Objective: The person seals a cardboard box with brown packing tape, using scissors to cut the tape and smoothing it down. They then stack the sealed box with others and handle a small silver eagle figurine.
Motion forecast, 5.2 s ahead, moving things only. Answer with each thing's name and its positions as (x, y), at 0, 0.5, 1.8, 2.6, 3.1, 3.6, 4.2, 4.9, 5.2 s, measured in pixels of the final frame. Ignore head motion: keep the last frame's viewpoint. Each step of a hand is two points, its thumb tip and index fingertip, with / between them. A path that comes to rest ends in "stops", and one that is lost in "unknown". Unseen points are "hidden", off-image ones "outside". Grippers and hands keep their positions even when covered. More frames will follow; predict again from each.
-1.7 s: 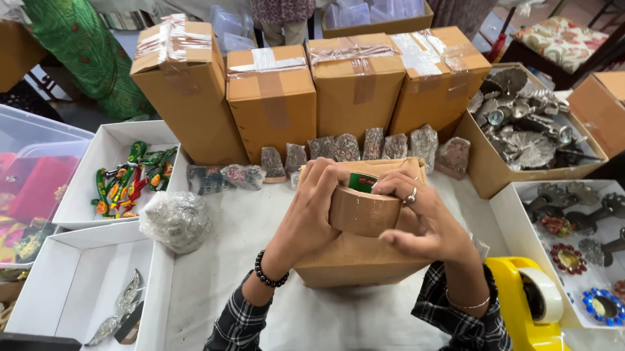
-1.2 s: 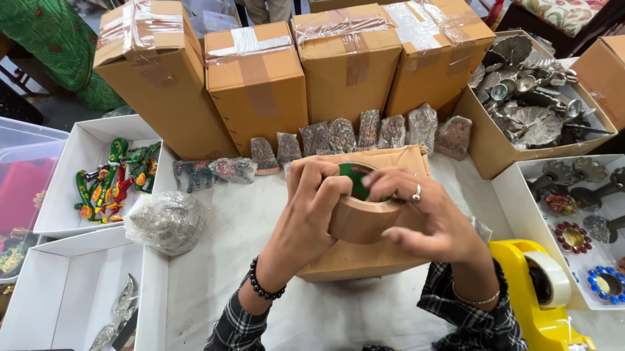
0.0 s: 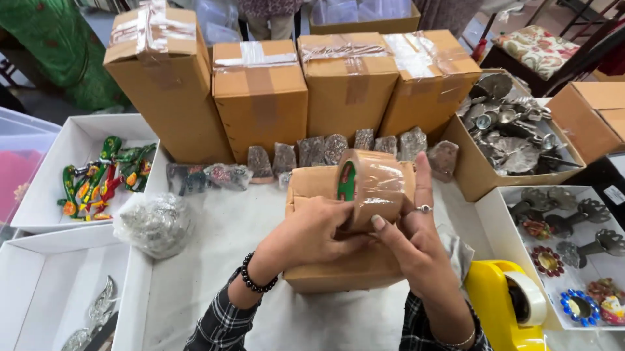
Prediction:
brown packing tape roll: (371, 190) (374, 190) (375, 199) (377, 202) (374, 205) (375, 211) (369, 203) stops
left hand: (364, 240)/(359, 218) (350, 240)/(358, 225) (354, 242)/(360, 225) (362, 249)/(364, 230) (362, 253)/(358, 239) (364, 260)/(360, 241) (361, 252)/(350, 239) (362, 258)/(351, 243) (357, 252)/(364, 235)
right hand: (381, 221)/(421, 157) (373, 230)/(415, 162) (389, 218)/(405, 169) (388, 225)/(412, 175) (386, 233)/(383, 219) (423, 209)/(418, 213) (390, 238)/(426, 180) (387, 240)/(403, 194) (390, 233)/(390, 198)

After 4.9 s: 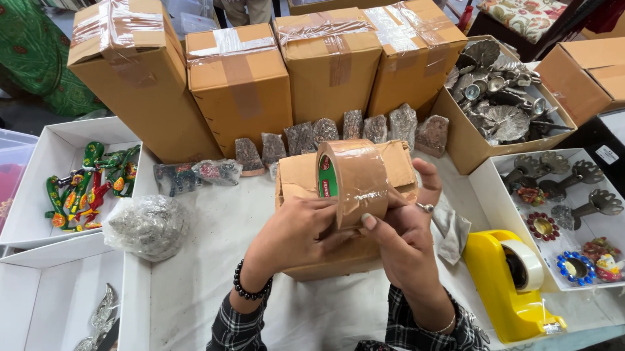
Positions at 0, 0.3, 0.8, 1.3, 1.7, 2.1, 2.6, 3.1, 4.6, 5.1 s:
left hand: (349, 239)/(337, 225) (343, 234)/(348, 215) (343, 233)/(349, 205) (348, 238)/(343, 220) (348, 236)/(345, 215) (342, 233)/(347, 210) (345, 235)/(343, 217) (338, 232)/(345, 215) (341, 240)/(343, 218) (334, 240)/(343, 222)
right hand: (371, 218)/(384, 168) (374, 210)/(372, 174) (366, 207)/(387, 167) (385, 199)/(403, 177) (379, 205)/(396, 169) (381, 205)/(367, 184) (380, 206)/(395, 169) (392, 193)/(400, 176) (362, 218)/(372, 208) (422, 195)/(407, 197)

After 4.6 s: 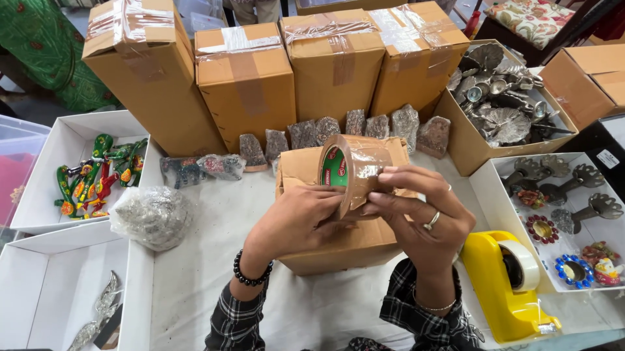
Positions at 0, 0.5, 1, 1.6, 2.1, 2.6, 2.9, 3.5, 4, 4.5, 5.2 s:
brown packing tape roll: (355, 176) (360, 180) (355, 178) (356, 179) (364, 183) (362, 182) (363, 186) (353, 172) (353, 173) (338, 168) (329, 179)
left hand: (346, 229)/(348, 209) (339, 229)/(348, 212) (345, 230)/(350, 210) (344, 230)/(349, 209) (336, 226)/(350, 213) (339, 227)/(349, 206) (328, 226)/(351, 210) (321, 210)/(344, 195) (367, 223)/(368, 183) (354, 218)/(345, 207) (348, 238)/(328, 219)
right hand: (367, 205)/(376, 194) (424, 184)/(410, 186) (373, 198)/(384, 194) (389, 213)/(382, 193) (430, 182)/(423, 183) (396, 201)/(391, 198) (440, 175)/(433, 173) (424, 172)/(428, 164) (392, 199)/(373, 203) (370, 206)/(374, 195) (402, 200)/(390, 200)

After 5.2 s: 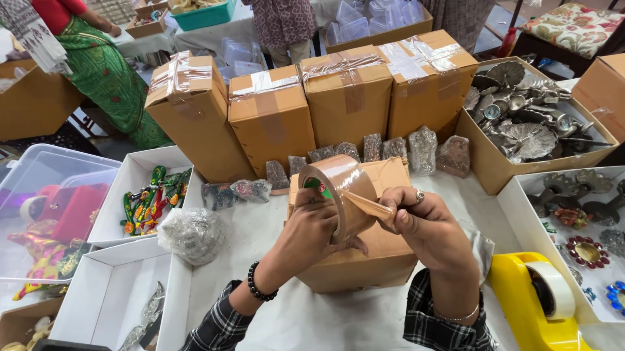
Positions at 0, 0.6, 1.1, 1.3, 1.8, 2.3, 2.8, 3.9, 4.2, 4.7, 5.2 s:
brown packing tape roll: (338, 197) (328, 219) (322, 220) (335, 233) (342, 247) (346, 251) (337, 228) (334, 187) (332, 182) (341, 151) (378, 146)
left hand: (358, 251)/(340, 234) (328, 252)/(330, 241) (321, 255)/(321, 249) (322, 266)/(324, 259) (323, 269)/(326, 267) (327, 266)/(330, 265) (313, 255)/(317, 247) (349, 152)/(365, 123) (351, 133)/(351, 138) (346, 92)/(344, 97) (262, 75)/(269, 64)
right hand: (400, 213)/(391, 214) (415, 215)/(405, 218) (400, 217)/(390, 217) (428, 214)/(421, 216) (449, 210)/(440, 210) (460, 180)/(451, 172) (424, 125)/(418, 117) (341, 79)/(334, 72) (372, 92)/(378, 46) (348, 179)/(350, 157) (402, 169)/(394, 163)

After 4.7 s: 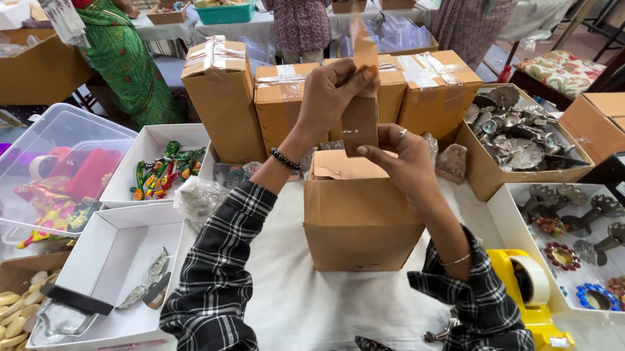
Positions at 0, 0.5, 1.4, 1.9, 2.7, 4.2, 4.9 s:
brown packing tape roll: (359, 127) (396, 121) (375, 61) (304, 115) (281, 162) (266, 165) (303, 159)
left hand: (372, 72)/(369, 79) (306, 45)/(312, 37) (249, 214)/(267, 177) (263, 192)/(264, 185) (290, 209)/(295, 208) (253, 176)/(270, 164) (287, 169)/(292, 157)
right hand: (363, 152)/(365, 134) (411, 147)/(406, 141) (399, 64)/(416, 38) (292, 99)/(286, 111) (249, 168)/(215, 157) (340, 208)/(333, 172) (309, 176)/(317, 124)

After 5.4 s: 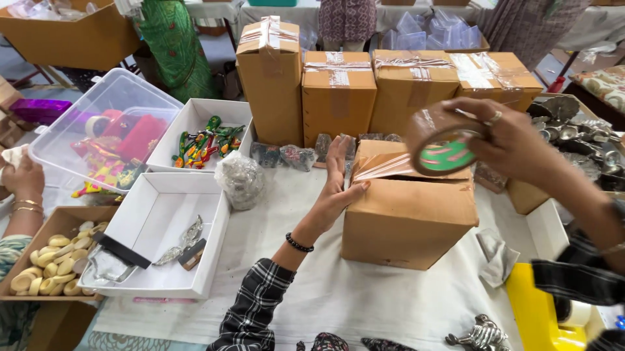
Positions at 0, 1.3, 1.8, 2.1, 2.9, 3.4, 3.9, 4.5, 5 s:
brown packing tape roll: (447, 141) (491, 72) (431, 65) (433, 71) (427, 92) (451, 93) (434, 86) (359, 118) (418, 110)
cardboard box with loose flaps: (408, 205) (429, 200) stops
left hand: (364, 185)/(337, 136) (372, 121)/(373, 90) (316, 140)/(317, 127) (315, 166)/(315, 158) (327, 169)/(321, 158) (309, 177)/(299, 157) (294, 190)/(281, 187) (343, 212)/(347, 212) (333, 233)/(344, 220)
right hand: (466, 138)/(452, 104) (512, 50)/(471, 30) (444, 33)/(419, 23) (446, 47)/(423, 48) (446, 72)/(409, 67) (475, 69)/(440, 60) (438, 62)/(426, 53) (347, 94)/(299, 96) (412, 94)/(376, 82)

